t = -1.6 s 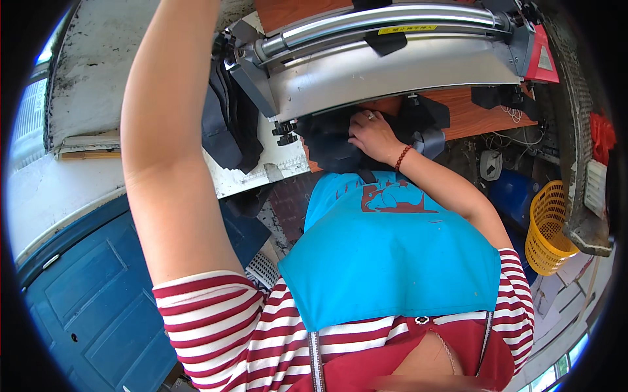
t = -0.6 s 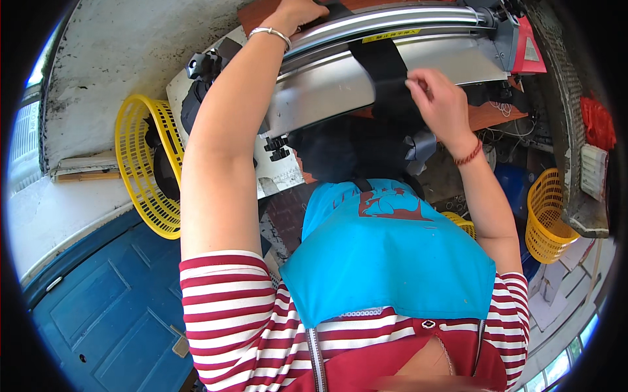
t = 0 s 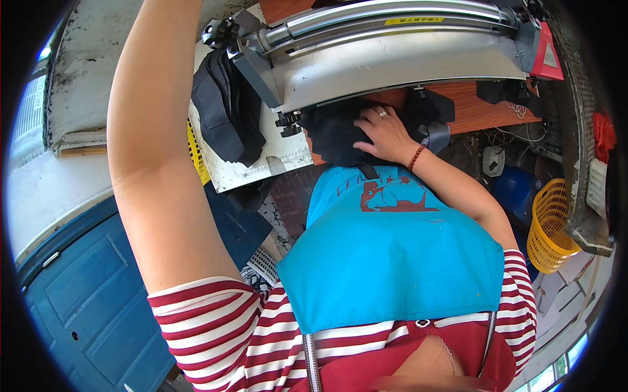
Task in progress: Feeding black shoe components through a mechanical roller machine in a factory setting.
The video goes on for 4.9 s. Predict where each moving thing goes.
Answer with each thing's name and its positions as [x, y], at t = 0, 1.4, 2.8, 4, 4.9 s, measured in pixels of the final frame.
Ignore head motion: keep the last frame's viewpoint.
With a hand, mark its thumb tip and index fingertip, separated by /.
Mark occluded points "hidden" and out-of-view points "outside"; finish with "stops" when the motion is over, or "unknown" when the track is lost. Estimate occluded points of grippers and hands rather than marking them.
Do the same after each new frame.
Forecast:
black shoe piece: [341, 133] [403, 64] hidden hidden hidden
black shoe piece: hidden hidden [393, 77] outside hidden
right hand: [359, 139]/[358, 121] [415, 77]/[417, 68] [407, 83]/[404, 69] [357, 140]/[354, 131] [353, 129]/[356, 106]

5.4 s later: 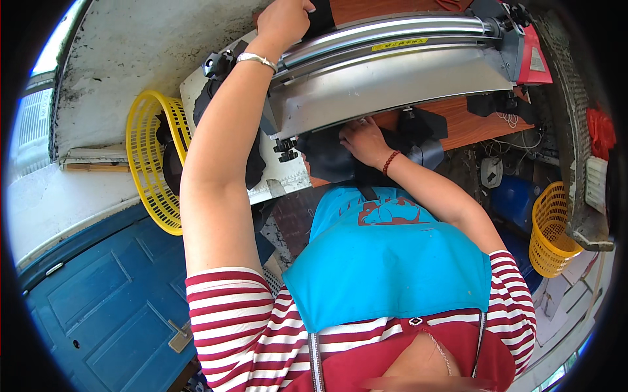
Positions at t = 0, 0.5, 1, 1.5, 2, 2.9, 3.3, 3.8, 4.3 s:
bunch of black shoe pieces: [319, 18] [331, 14] [325, 13] [340, 22] [321, 21] [330, 4] [336, 17] [318, 7] [296, 1]
black shoe piece: [332, 152] [341, 152] [339, 152] [374, 90] [388, 77] hidden hidden hidden hidden
black shoe piece: hidden hidden hidden hidden hidden [379, 103] [383, 87] [356, 42] [337, 8]
black shoe piece: hidden hidden hidden hidden hidden hidden hidden [336, 153] [351, 153]
left hand: [299, 10]/[307, 10] [310, 20]/[323, 21] [309, 19]/[320, 18] [338, 27]/[325, 36] [319, 4]/[318, 9] [325, 10]/[320, 12] [339, 27]/[330, 33] outside outside
right hand: [345, 143]/[342, 135] [358, 149]/[351, 144] [352, 157]/[346, 153] [395, 89]/[387, 79] [392, 113]/[389, 102] [390, 99]/[386, 91] [394, 76]/[396, 69] [354, 138]/[357, 118] [370, 149]/[368, 140]

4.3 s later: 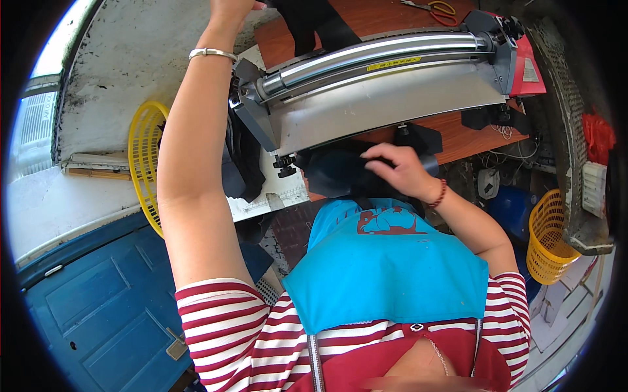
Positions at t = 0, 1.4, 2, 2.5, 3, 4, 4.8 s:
bunch of black shoe pieces: [297, 22] [303, 48] [310, 30] [343, 35] [320, 40] [210, 125] [229, 145]
black shoe piece: [348, 171] [359, 39] hidden hidden hidden hidden hidden
black shoe piece: hidden [331, 172] [353, 158] [384, 112] [365, 89] hidden hidden
left hand: outside outside [293, 8]/outside [346, 50]/[339, 57] outside [180, 145]/[178, 125] [217, 170]/[215, 161]
right hand: [367, 167]/[364, 158] [345, 169]/[344, 155] [370, 148]/[371, 135] [382, 91]/[382, 85] [353, 177]/[352, 161] [355, 176]/[355, 167] [375, 170]/[373, 158]

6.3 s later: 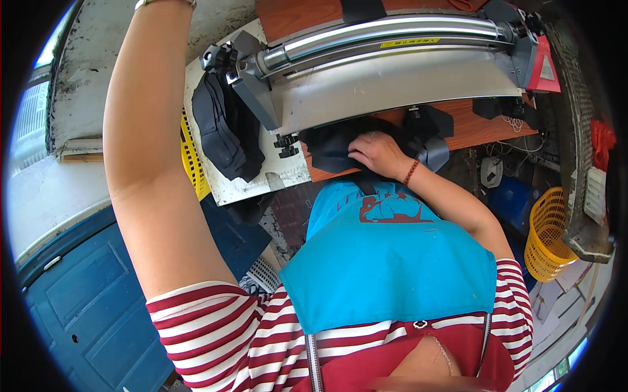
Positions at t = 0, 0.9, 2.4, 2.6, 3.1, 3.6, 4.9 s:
black shoe piece: [341, 147] [390, 75] hidden hidden hidden hidden hidden
black shoe piece: hidden hidden [390, 78] [386, 72] [337, 9] hidden hidden
black shoe piece: hidden hidden hidden [339, 145] [338, 149] [378, 89] hidden
bunch of black shoe pieces: hidden [332, 14] [327, 15] [333, 13] [305, 9] [351, 14] [329, 16]
right hand: [354, 155]/[356, 148] [405, 102]/[408, 90] [396, 123]/[399, 115] [358, 142]/[362, 131] [356, 143]/[355, 136] [397, 83]/[394, 75] [362, 148]/[357, 135]

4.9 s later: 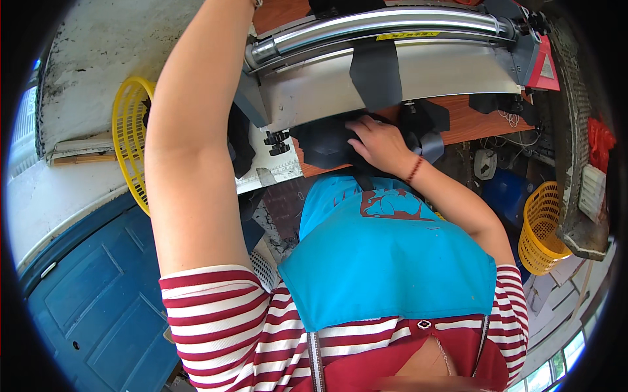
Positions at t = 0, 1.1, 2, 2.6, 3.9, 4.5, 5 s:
black shoe piece: [332, 141] [382, 79] [355, 1] hidden hidden hidden hidden
black shoe piece: hidden hidden [331, 143] [390, 99] outside hidden hidden
bunch of black shoe pieces: [324, 7] outside [290, 6] outside [271, 5] [188, 133] [188, 129]
black shoe piece: hidden hidden hidden hidden [330, 144] [338, 142] [359, 143]
left hand: outside [348, 13]/[338, 20] outside outside outside [188, 158]/[188, 145] [213, 167]/[209, 157]
right hand: [356, 144]/[351, 130] [385, 57]/[385, 51] [350, 138]/[349, 133] [407, 95]/[403, 88] [347, 128]/[349, 122] [365, 139]/[369, 134] [377, 163]/[378, 152]

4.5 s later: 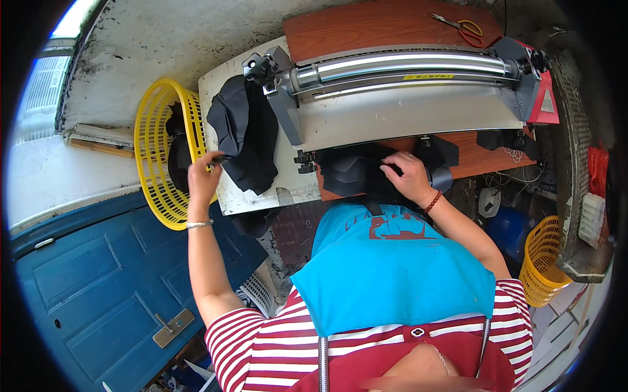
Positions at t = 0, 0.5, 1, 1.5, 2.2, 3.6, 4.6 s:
black shoe piece: [358, 169] [379, 170] [423, 144] [418, 119] [392, 69] [380, 43] [354, 38]
black shoe piece: hidden hidden hidden hidden hidden [355, 173] [400, 106]
left hand: [214, 164]/[217, 152] [238, 178]/[235, 167] [352, 76]/[352, 70] [397, 46]/[380, 56] outside [367, 45]/[367, 45] [358, 3]/[349, 8]
right hand: [383, 168]/[387, 164] [394, 188]/[396, 179] [440, 150]/[431, 132] [431, 112]/[425, 100] [363, 173]/[363, 158] [364, 174]/[364, 168] [394, 159]/[393, 151]

